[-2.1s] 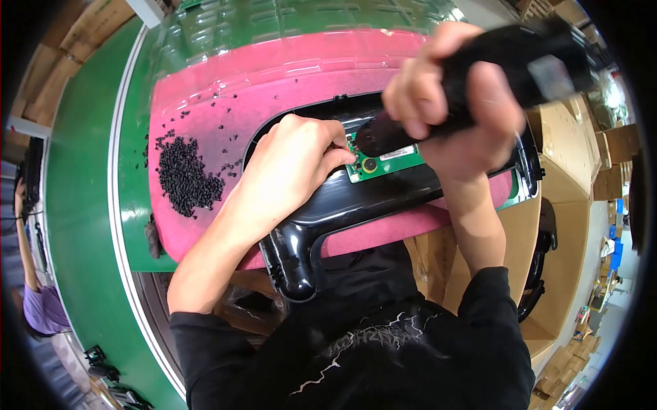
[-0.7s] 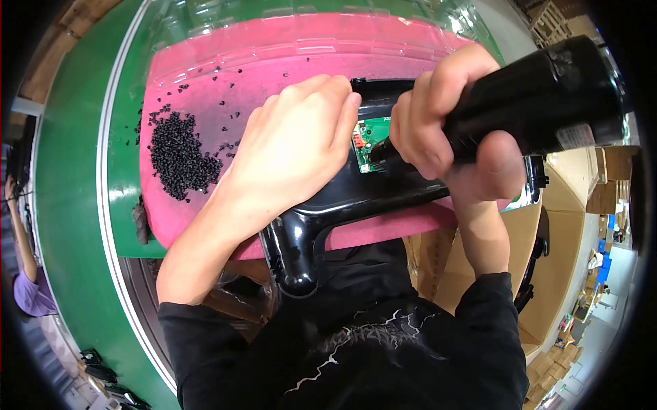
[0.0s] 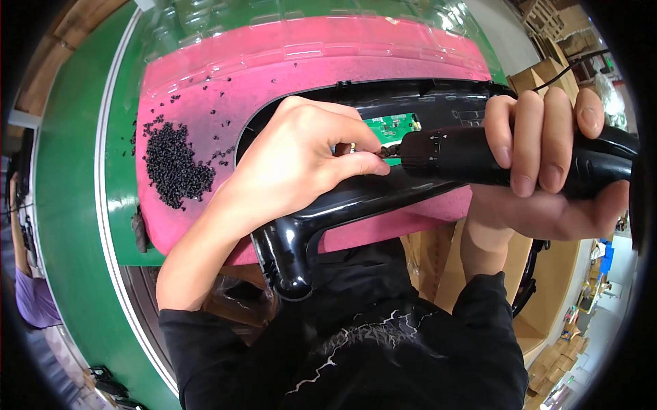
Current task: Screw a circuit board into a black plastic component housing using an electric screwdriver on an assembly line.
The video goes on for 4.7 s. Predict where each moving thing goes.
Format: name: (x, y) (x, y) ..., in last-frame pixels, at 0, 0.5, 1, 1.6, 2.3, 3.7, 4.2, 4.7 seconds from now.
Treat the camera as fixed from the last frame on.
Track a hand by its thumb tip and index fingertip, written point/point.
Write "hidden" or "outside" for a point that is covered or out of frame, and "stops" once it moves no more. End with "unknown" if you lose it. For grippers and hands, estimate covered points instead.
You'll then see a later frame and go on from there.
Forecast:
black electric screwdriver: (513, 159) (535, 134) (526, 101) (475, 99) (416, 23) stops
black plastic housing with circuit board: (385, 159) (385, 159) (385, 159) (385, 159) (395, 160) hidden hidden (75, 290)
black plastic housing: hidden hidden hidden hidden hidden (513, 207) (554, 94) (363, 160)
left hand: (373, 168)/(364, 152) (337, 98)/outside unknown
right hand: (624, 219)/(592, 126) (582, 143)/(535, 93) (534, 101)/(494, 77) (447, 116)/(446, 82) (565, 90)/(566, 45) (517, 200)/(514, 201) (554, 209)/(561, 210) (374, 76)/(379, 64)

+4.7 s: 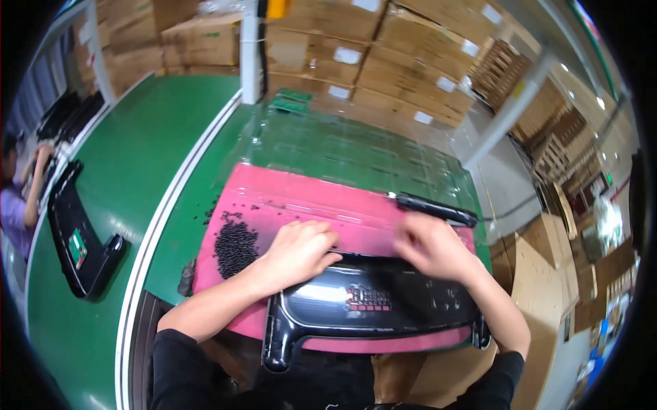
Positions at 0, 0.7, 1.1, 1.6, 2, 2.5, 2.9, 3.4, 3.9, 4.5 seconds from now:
black plastic housing: (375, 299) (371, 294) (351, 290) stops
green circuit board: hidden (296, 94) (329, 188) (340, 186) (359, 240) (363, 281) (354, 301) (346, 289) (345, 282) (345, 283)
left hand: (335, 257)/(330, 245) (335, 258)/(337, 249) (312, 197)/(292, 146) (317, 217)/(319, 175) (318, 240)/(340, 194) (328, 283)/(348, 245) (317, 313)/(332, 278) (309, 301)/(320, 269) (308, 298)/(321, 263) (307, 297)/(321, 263)
right hand: (398, 247)/(403, 239) (300, 118)/(306, 97) (355, 184)/(340, 152) (358, 205)/(363, 202) (391, 239)/(382, 250) (404, 280)/(399, 267) (373, 333)/(388, 290) (367, 313)/(380, 280) (365, 307)/(378, 273) (366, 307)/(377, 273)

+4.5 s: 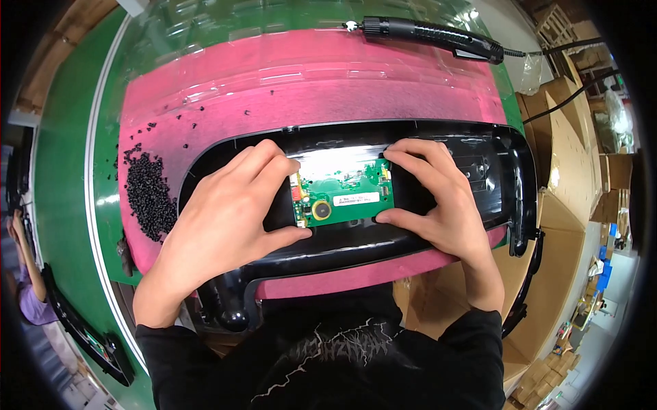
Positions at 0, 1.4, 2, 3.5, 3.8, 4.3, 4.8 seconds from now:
black electric screwdriver: (433, 35) (485, 50) (525, 255) (480, 308) (514, 274) (528, 169) (513, 149)
left hand: (292, 229)/(291, 169) (311, 214)/(300, 150) (319, 271)/(307, 257) (310, 218)/(311, 205) (311, 210)/(303, 201) (304, 218)/(298, 205) (303, 219)/(300, 203)
right hand: (386, 215)/(391, 156) outside unknown

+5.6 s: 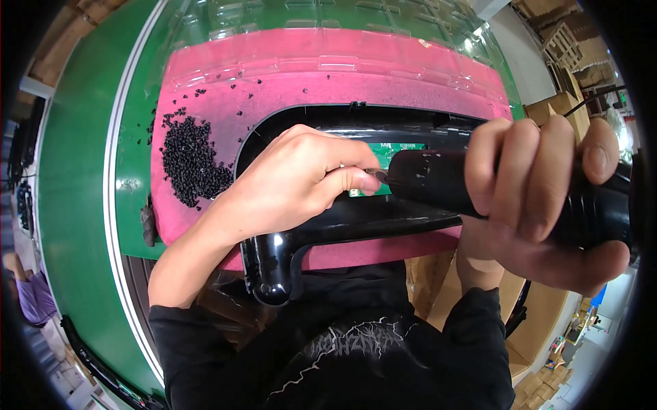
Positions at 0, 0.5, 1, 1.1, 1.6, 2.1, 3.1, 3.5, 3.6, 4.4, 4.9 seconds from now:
black electric screwdriver: (513, 193) (484, 108) (475, 77) (477, 92) (525, 182) (512, 191) (510, 211) (507, 220) (506, 220) (508, 198) (515, 201)
left hand: (365, 180)/(364, 179) (339, 143)/(315, 149) (338, 155)/(335, 145) (342, 162)/(337, 149) (365, 169)/(360, 158) (358, 169)/(360, 158) (359, 177)/(362, 161) (352, 185)/(353, 166) (351, 186)/(351, 167) (358, 181)/(356, 168) (370, 190)/(369, 174)
right hand: (595, 318)/(602, 157) (499, 114)/(432, 65) (418, 81)/(385, 54) (451, 86)/(400, 53) (607, 262)/(585, 139) (603, 279)/(582, 149) (577, 326)/(576, 173) (566, 322)/(564, 182) (563, 322)/(563, 183) (568, 284)/(537, 157) (592, 251)/(558, 155)

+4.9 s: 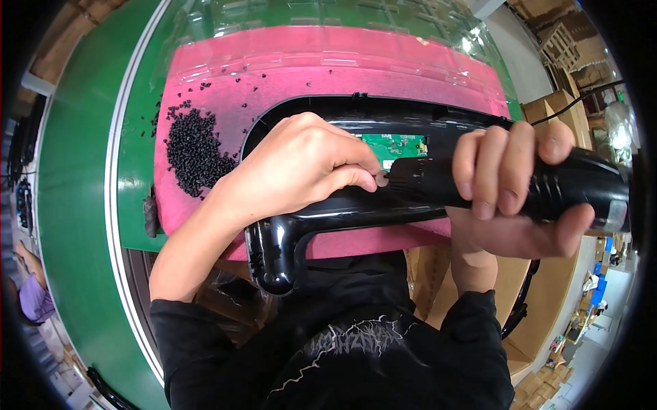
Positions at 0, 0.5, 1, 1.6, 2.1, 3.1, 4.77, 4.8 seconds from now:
black electric screwdriver: (510, 186) (480, 161) (487, 165) (526, 183) (531, 156) (453, 42) stops
black plastic housing: (388, 166) (388, 166) (388, 166) (388, 166) (396, 165) (395, 183) (52, 210) (52, 210)
green circuit board: (390, 152) (390, 152) (390, 152) (390, 152) (390, 152) (388, 183) (55, 216) (55, 216)
black plastic housing: hidden hidden hidden hidden hidden hidden (568, 164) (542, 151)
left hand: (371, 183)/(370, 168) (352, 131)/(330, 143) (354, 170)/(348, 156) (378, 210)/(382, 148) (317, 102)/(304, 86) (322, 145)/(309, 137) (153, 41)/(179, 13) (215, 26)/(235, 1)
right hand: (590, 240)/(553, 144) (511, 175)/(446, 111) (560, 231)/(488, 108) (597, 271)/(586, 159) (554, 166)/(509, 114) (583, 121)/(575, 98) (592, 231)/(590, 224) (584, 223)/(583, 212)

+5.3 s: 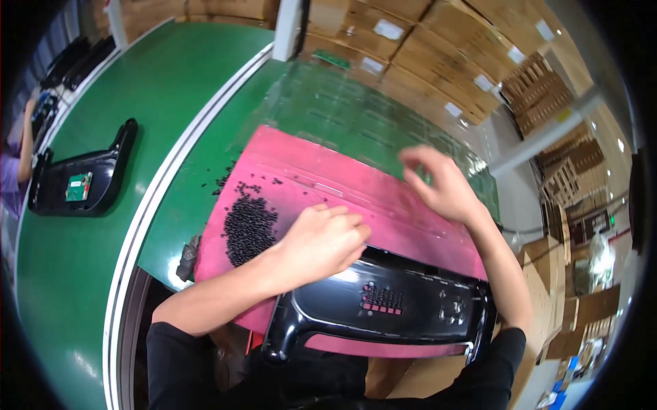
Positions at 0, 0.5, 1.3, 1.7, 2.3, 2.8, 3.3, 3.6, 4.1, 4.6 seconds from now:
black plastic housing: (382, 300) (370, 299) (374, 297) (383, 297) (384, 280) stops
green circuit board: (332, 59) (339, 57) (336, 56) (354, 70) (395, 280) (380, 308) (363, 310) (365, 290) (368, 279) (368, 278)
left hand: (358, 250)/(356, 239) (357, 250)/(357, 242) (366, 249)/(356, 243) (363, 248)/(354, 240) (371, 270)/(391, 253) (346, 307)/(377, 272) (317, 311)/(354, 280) (320, 294)/(350, 262) (320, 287)/(349, 254) (325, 286)/(350, 253)
right hand: (411, 175)/(407, 160) (333, 74)/(345, 62) (330, 76)/(341, 61) (370, 88)/(367, 68) (419, 268)/(428, 253) (410, 306)/(408, 306) (391, 324)/(397, 313) (377, 327)/(399, 290) (383, 310)/(400, 277) (383, 310)/(400, 277)

